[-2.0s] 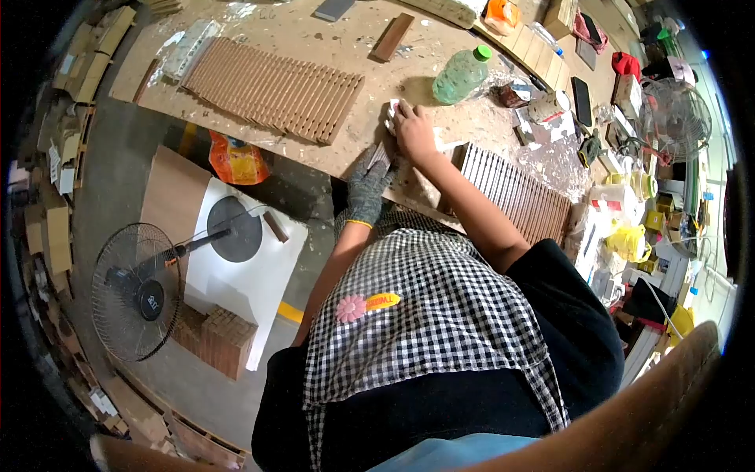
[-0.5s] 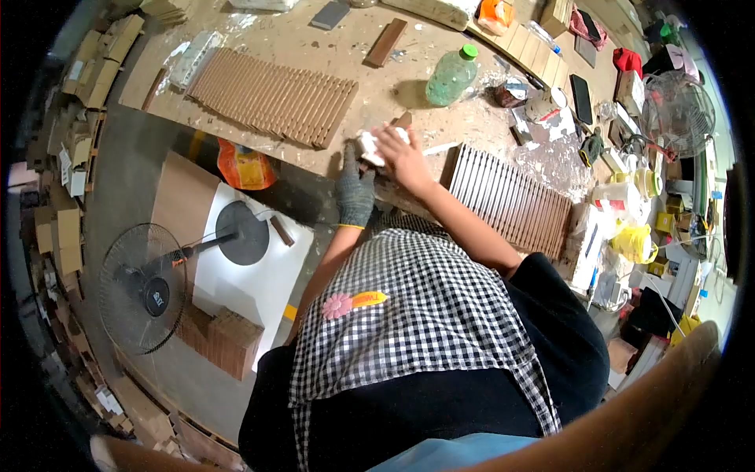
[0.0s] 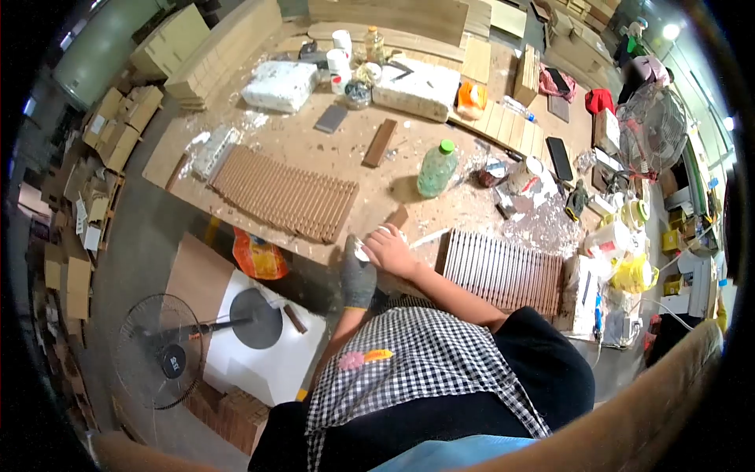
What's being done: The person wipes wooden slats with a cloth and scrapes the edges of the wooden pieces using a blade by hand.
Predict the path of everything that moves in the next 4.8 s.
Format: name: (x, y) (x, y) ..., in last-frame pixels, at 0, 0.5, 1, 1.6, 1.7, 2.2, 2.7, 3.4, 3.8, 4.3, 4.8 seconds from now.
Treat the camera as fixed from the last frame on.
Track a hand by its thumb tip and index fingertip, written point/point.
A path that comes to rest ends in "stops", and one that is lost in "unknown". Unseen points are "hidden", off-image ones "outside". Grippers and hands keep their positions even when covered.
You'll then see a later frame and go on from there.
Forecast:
white wiping cloth: (363, 250) (376, 223) (414, 208) (379, 223) (367, 250) (376, 211) (396, 202) (429, 138) (472, 191) (448, 161) (386, 246)
green-capped plastic bottle: (436, 170) (436, 170) (436, 170) (436, 170) (436, 170) (436, 170) (436, 170) (428, 171) (451, 152) (440, 182) (454, 175)
left hand: (373, 258)/(352, 237) (363, 256)/(353, 250) (359, 251)/(352, 244) (366, 243)/(364, 238) (359, 241)/(366, 238) (370, 250)/(367, 241) (373, 251)/(361, 242) (369, 248)/(365, 239) (360, 244)/(364, 239) (380, 249)/(376, 245) (386, 245)/(384, 242)
right hand: (368, 250)/(369, 245) (386, 226)/(385, 219) (420, 202)/(416, 196) (391, 243)/(379, 222) (376, 271)/(364, 251) (393, 220)/(379, 206) (407, 209)/(398, 194) (425, 147)/(435, 139) (488, 157)/(478, 152) (442, 168)/(456, 158) (388, 255)/(381, 235)

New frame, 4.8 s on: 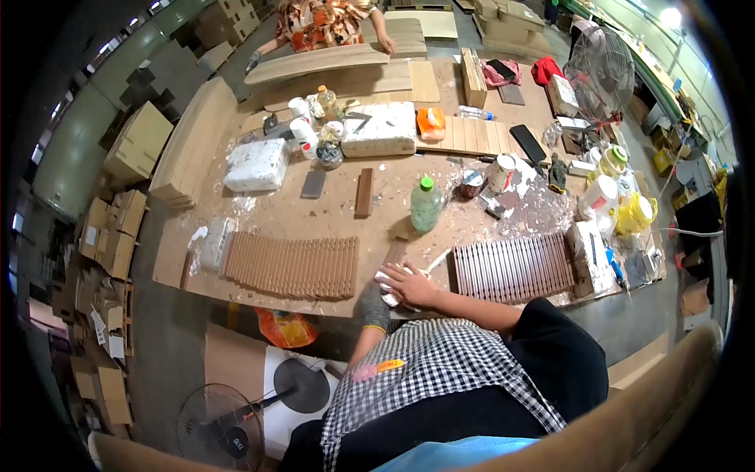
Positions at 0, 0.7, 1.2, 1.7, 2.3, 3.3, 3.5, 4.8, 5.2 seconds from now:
white wiping cloth: (387, 284) (382, 270) (368, 275) (380, 277) (403, 250) (399, 239) (413, 261) (405, 272) (405, 272)
brown wooden slat: (392, 262) (397, 268) (394, 262) (391, 264) (391, 272) (371, 277) (369, 277) (370, 269) (370, 269)
small scraper blade: (495, 210) (495, 210) (495, 210) (495, 210) (495, 210) (495, 210) (495, 210) (400, 237) (383, 237)
left hand: (389, 284)/(388, 281) (387, 283)/(386, 283) (386, 286)/(385, 283) (383, 283)/(380, 279) (379, 285)/(377, 281) (365, 299)/(358, 291) (366, 297)/(360, 289) (364, 287)/(356, 282) (363, 286)/(357, 282)
right hand: (391, 293)/(379, 277) (389, 277)/(385, 260) (383, 292)/(372, 274) (391, 286)/(372, 275) (406, 258)/(396, 242) (397, 237)/(401, 237) (405, 255)/(414, 256) (405, 245)/(402, 230) (395, 239)/(385, 227)

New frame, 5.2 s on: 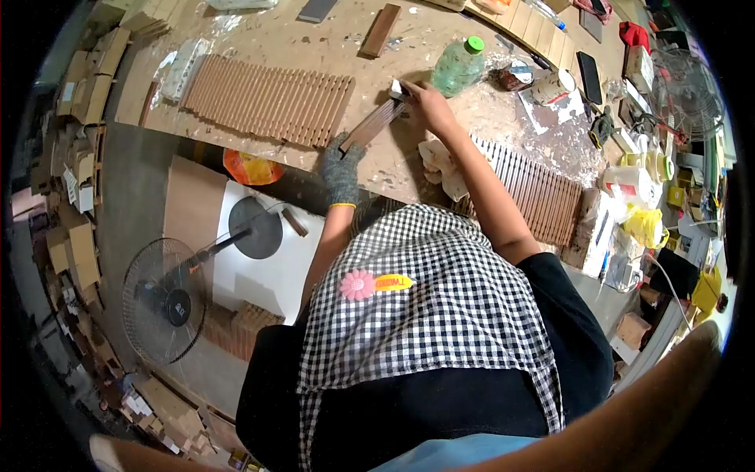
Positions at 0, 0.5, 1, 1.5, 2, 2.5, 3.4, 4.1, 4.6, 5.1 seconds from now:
white wiping cloth: (440, 165) (440, 165) (440, 165) (440, 165) (440, 165) (440, 165) (397, 130) (357, 166) (386, 142) (465, 118)
brown wooden slat: (372, 125) (371, 124) (372, 127) (376, 136) (370, 135) (375, 137) (379, 140) (377, 143) (379, 155) (390, 163)
small scraper blade: (400, 91) (407, 84) (408, 84) (424, 106) (409, 116) (401, 131) (538, 116) stops
left hand: (357, 144)/(349, 135) (359, 144)/(350, 136) (360, 145)/(352, 136) (352, 149)/(348, 142) (340, 145)/(346, 142) (365, 161)/(355, 151) (367, 156)/(373, 150) (358, 158)/(365, 154) (386, 187)/(379, 166) (373, 184)/(377, 151)
right hand: (413, 99)/(407, 81) (417, 95)/(408, 76) (420, 95)/(416, 76) (426, 118)/(431, 95) (415, 130)/(415, 107) (407, 152)/(407, 122) (407, 149)/(398, 125) (362, 164)/(362, 153) (356, 163)/(371, 155) (413, 114)/(421, 122)

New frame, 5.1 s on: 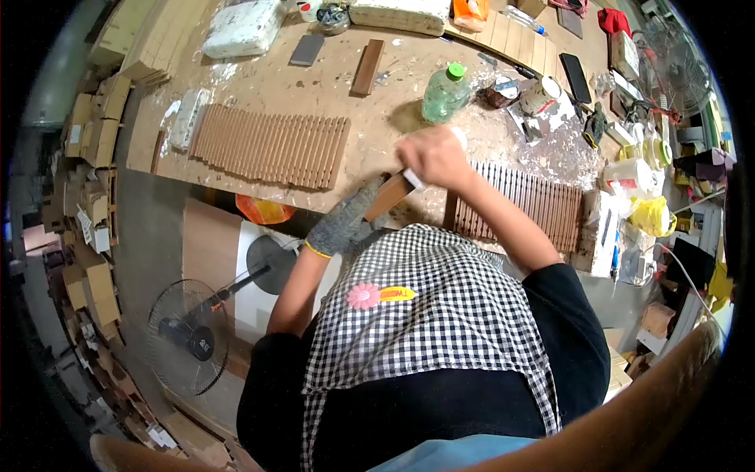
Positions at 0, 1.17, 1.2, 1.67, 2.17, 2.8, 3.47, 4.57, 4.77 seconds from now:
white wiping cloth: (439, 151) (425, 57) (426, 58) (534, 98) (514, 91) (517, 89) (378, 180) (428, 160) (372, 184)
green-capped plastic bottle: (446, 93) (428, 103) (429, 103) (478, 107) (443, 105) (460, 93) stops
brown wooden slat: (390, 195) (360, 55) (360, 54) (369, 65) stops
brown wooden slat: (340, 153) (340, 153) (340, 153) (340, 153) (339, 154) (364, 179) (399, 165) (382, 167) (385, 161)
left hand: (378, 215)/(378, 184) (373, 74)/(347, 56) (374, 74)/(348, 57) (322, 174)/(314, 169) (338, 180)/(338, 170) (349, 185)/(352, 176) (385, 190)/(383, 183) (372, 191)/(369, 179) (371, 187)/(370, 175)
right hand: (404, 148)/(413, 154) (426, 80)/(436, 62) (425, 80)/(434, 62) (521, 106)/(519, 105) (499, 90)/(503, 83) (519, 69)/(512, 59) (396, 186)/(384, 168) (447, 134)/(436, 132) (387, 186)/(382, 170)

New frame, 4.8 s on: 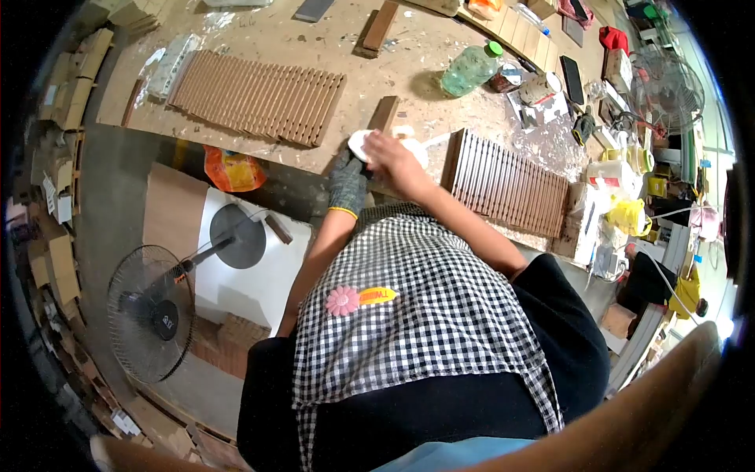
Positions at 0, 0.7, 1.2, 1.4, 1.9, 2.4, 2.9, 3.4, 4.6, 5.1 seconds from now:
white wiping cloth: (375, 146) (453, 136) (392, 123) (393, 131) (379, 129) (389, 113) (423, 95) (409, 114) (379, 133) (389, 126)
brown wooden slat: (379, 127) (383, 103) (380, 138) (381, 132) (366, 143) (372, 142) (370, 125) (374, 124) (381, 120) (381, 126)
left hand: (361, 153)/(360, 140) (385, 133)/(367, 119) (365, 153)/(365, 149) (359, 148)/(362, 145) (359, 163)/(342, 136) (361, 158)/(346, 133) (364, 153)/(346, 132) (366, 154)/(347, 132) stops
right hand: (382, 153)/(378, 135) (472, 116)/(453, 111) (385, 143)/(382, 123) (382, 148)/(375, 127) (376, 133)/(369, 124) (390, 113)/(386, 110) (421, 87)/(419, 85) (417, 95)/(417, 91) (364, 157)/(366, 152) (380, 142)/(381, 139)

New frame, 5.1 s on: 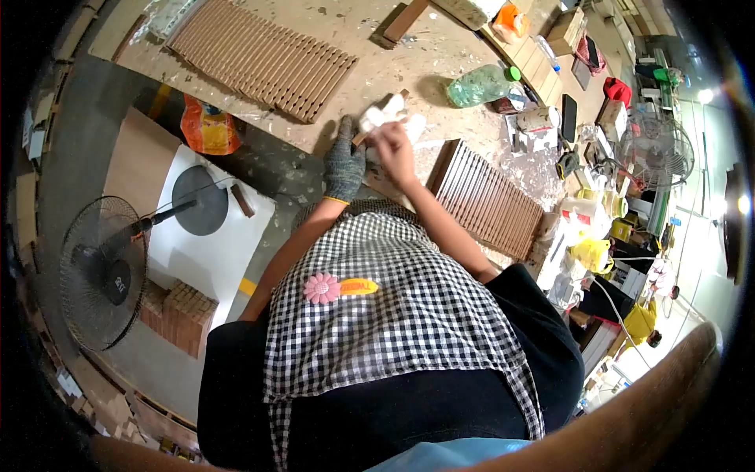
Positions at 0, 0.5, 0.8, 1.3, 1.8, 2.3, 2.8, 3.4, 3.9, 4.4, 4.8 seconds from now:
white wiping cloth: (388, 119) (415, 128) (481, 118) (502, 66) (482, 116) (498, 100) (492, 70) (391, 115) (410, 144) (403, 123) (402, 118)
green-capped plastic bottle: (481, 86) (481, 86) (481, 86) (469, 85) (519, 98) (462, 72) (446, 87) (463, 84) stops
brown wooden slat: (380, 118) (361, 123) (362, 102) (348, 107) (350, 109) (351, 113) (353, 111) (378, 102) (378, 105) (371, 130) (369, 125)
left hand: (362, 143)/(347, 118) (357, 128)/(344, 104) (332, 118)/(329, 107) (311, 123)/(332, 121) (331, 124)/(340, 117) (351, 126)/(344, 117) (352, 127)/(355, 122) (351, 121)/(355, 116) (360, 123)/(357, 117) (357, 124)/(361, 122) (353, 123)/(360, 121)
right hand: (376, 134)/(377, 131) (368, 118)/(375, 114) (495, 96)/(489, 97) (495, 73)/(508, 55) (537, 106)/(546, 99) (504, 76)/(518, 71) (464, 65)/(475, 51) (385, 120)/(372, 102) (436, 127)/(413, 130) (387, 137)/(384, 116) (391, 132)/(377, 112)

